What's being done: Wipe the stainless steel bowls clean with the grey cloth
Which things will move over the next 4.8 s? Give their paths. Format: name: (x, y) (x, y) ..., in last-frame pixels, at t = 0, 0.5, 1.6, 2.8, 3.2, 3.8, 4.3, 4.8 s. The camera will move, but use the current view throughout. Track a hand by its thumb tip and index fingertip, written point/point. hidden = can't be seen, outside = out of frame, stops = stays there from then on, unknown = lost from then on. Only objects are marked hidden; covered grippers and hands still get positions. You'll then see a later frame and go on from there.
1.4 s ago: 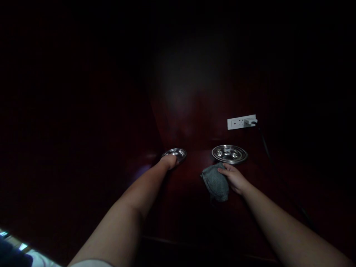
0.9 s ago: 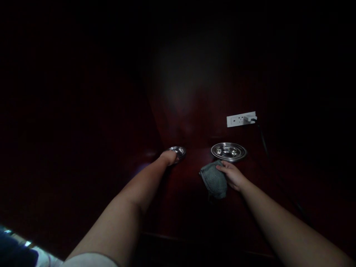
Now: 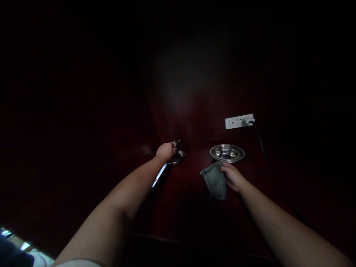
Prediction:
grey cloth: (215, 180) (227, 173) (232, 172) (224, 166) (224, 165) (221, 167) (219, 167) (216, 170)
stainless steel bowl: (175, 148) (198, 159) (208, 171) (198, 166) (196, 165) (198, 164) (193, 164) (199, 165)
left hand: (176, 150)/(174, 149) (187, 147)/(186, 155) (189, 160)/(194, 163) (181, 159)/(186, 159) (180, 158)/(184, 159) (181, 157)/(185, 156) (169, 157)/(179, 156) (182, 157)/(200, 163)
right hand: (219, 171)/(218, 166) (234, 157)/(233, 157) (229, 154)/(235, 155) (223, 165)/(221, 161) (225, 159)/(225, 159) (218, 170)/(219, 159) (213, 171)/(213, 165) (219, 174)/(210, 171)

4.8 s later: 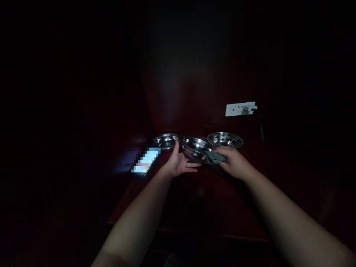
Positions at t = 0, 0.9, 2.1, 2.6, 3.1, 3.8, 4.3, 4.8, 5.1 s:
grey cloth: (216, 157) (219, 149) (203, 167) (208, 156) (212, 151) (215, 158) (214, 170) (211, 169) (208, 171)
stainless steel bowl: (199, 151) (207, 154) (213, 156) (222, 164) (223, 165) (216, 156) stops
left hand: (178, 142)/(197, 150) (198, 158)/(200, 153) (200, 151)/(206, 153) (206, 154)/(213, 155) (211, 165)/(212, 157) (208, 169)/(207, 150) (205, 167)/(204, 152) (204, 158)/(202, 151) (202, 152)/(205, 153)
right hand: (218, 161)/(209, 158) (221, 151)/(214, 143) (203, 171)/(199, 165) (205, 161)/(203, 153) (215, 155)/(210, 150) (218, 159)/(218, 155) (214, 170)/(213, 167) (212, 173)/(205, 168) (207, 173)/(201, 168)

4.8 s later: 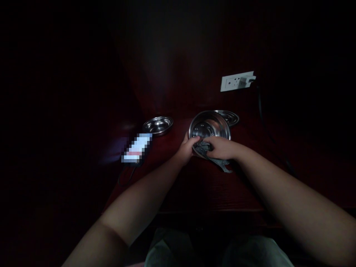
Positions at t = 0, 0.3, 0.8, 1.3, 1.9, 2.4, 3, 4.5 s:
grey cloth: (207, 149) (204, 151) (204, 135) (208, 128) (206, 139) (204, 145) (204, 147) (201, 128)
stainless steel bowl: (210, 134) (211, 135) (219, 142) (210, 137) (207, 133) (206, 132) (207, 132) (212, 136)
left hand: (199, 138)/(197, 131) (196, 132)/(200, 134) (202, 136)/(205, 132) (197, 140)/(197, 131) (196, 139)/(194, 126) (193, 137)/(192, 128) (192, 131)/(194, 126) (194, 130)/(198, 128)
right hand: (208, 153)/(200, 149) (203, 153)/(196, 149) (208, 139)/(200, 134) (212, 133)/(209, 128) (209, 140)/(208, 136) (203, 148)/(204, 145) (198, 154)/(196, 147) (200, 144)/(198, 127)

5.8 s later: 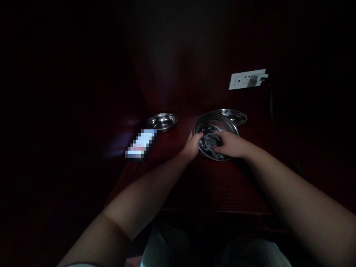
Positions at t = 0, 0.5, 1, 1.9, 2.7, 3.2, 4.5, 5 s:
grey cloth: (212, 142) (209, 146) (212, 135) (215, 128) (221, 123) (221, 129) (212, 148) (211, 146)
stainless steel bowl: (216, 136) (218, 136) (224, 140) (226, 141) (224, 140) (222, 137) stops
left hand: (202, 133)/(202, 129) (204, 130)/(205, 127) (207, 130)/(211, 126) (210, 132)/(211, 127) (209, 132)/(210, 127) (208, 130)/(207, 124) (202, 128)/(205, 126) (203, 127)/(210, 130)
right hand: (212, 148)/(209, 141) (206, 153)/(203, 149) (209, 137)/(206, 132) (214, 133)/(211, 128) (222, 129)/(219, 123) (223, 134)/(218, 128) (210, 153)/(203, 150) (208, 151)/(201, 146)

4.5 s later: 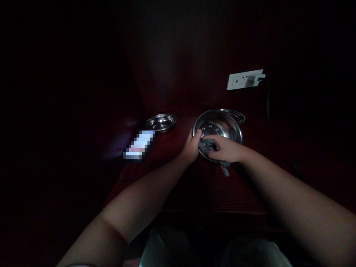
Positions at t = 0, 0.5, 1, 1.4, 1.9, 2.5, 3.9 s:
grey cloth: (210, 148) (210, 146) (210, 140) (211, 139) (218, 130) (222, 131) (215, 132)
right hand: (208, 153)/(202, 150) (206, 151)/(200, 146) (207, 142)/(206, 139) (206, 141)/(204, 138) (213, 130)/(214, 127) (218, 130)/(220, 125) (211, 133)/(212, 131)

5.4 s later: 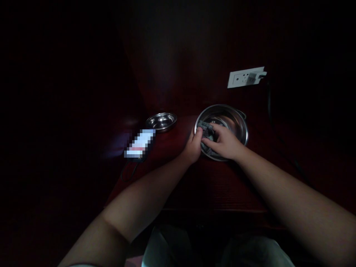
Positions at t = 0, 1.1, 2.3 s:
grey cloth: (207, 136) (210, 138) (213, 131)
right hand: (203, 140)/(201, 132) (206, 140)/(203, 135) (214, 135)/(209, 130)

